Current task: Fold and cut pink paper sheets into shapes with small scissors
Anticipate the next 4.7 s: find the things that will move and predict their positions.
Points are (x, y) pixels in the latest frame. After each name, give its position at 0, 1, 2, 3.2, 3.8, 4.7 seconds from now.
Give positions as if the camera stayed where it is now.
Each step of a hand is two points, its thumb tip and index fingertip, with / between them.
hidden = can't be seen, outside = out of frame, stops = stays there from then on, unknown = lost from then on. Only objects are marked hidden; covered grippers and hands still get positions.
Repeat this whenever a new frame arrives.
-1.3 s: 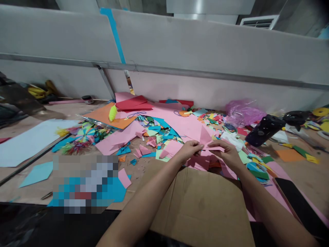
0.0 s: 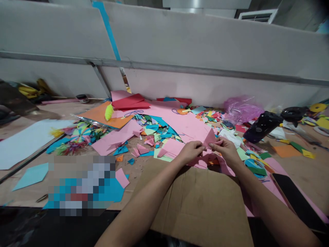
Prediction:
right hand: (209, 144)/(213, 147) (210, 144)/(212, 144) (209, 146)/(210, 143) (209, 146)/(208, 142) (211, 143)/(212, 141) (212, 143)/(212, 140)

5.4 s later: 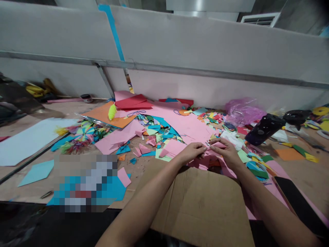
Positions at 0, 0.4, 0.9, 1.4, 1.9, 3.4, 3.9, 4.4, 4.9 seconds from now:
small folded pink paper: (210, 145) (210, 142) (210, 141) (210, 142) (209, 141) (210, 143) (209, 143) (211, 145) (203, 147)
left hand: (210, 147)/(205, 153) (203, 143)/(201, 148) (204, 143)/(202, 149) (206, 145)/(204, 150) (205, 143)/(202, 149) (205, 144)/(204, 150) (202, 143)/(202, 148) (204, 140)/(205, 148) (205, 142)/(200, 146)
right hand: (211, 146)/(211, 143) (211, 144)/(216, 147) (211, 144)/(211, 144) (212, 143)/(214, 144) (213, 143)/(217, 144) (215, 142)/(217, 143) (216, 141)/(219, 143) (217, 141)/(216, 140) (209, 150)/(205, 147)

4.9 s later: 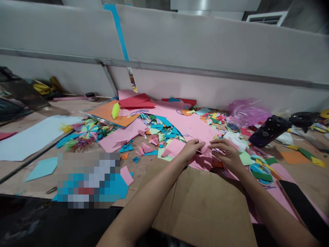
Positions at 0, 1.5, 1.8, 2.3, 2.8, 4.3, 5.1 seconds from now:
small folded pink paper: (206, 148) (205, 145) (206, 145) (209, 144) (209, 146) (213, 145) (210, 146)
left hand: (209, 143)/(204, 146) (208, 148)/(204, 147) (209, 149)/(205, 148) (209, 153)/(211, 149) (208, 153)/(210, 139) (211, 147)/(208, 149) (209, 145)/(206, 150)
right hand: (212, 150)/(209, 148) (211, 149)/(210, 145) (209, 152)/(208, 151) (210, 149)/(211, 150) (208, 150)/(214, 152) (213, 147)/(212, 147) (210, 149)/(213, 153)

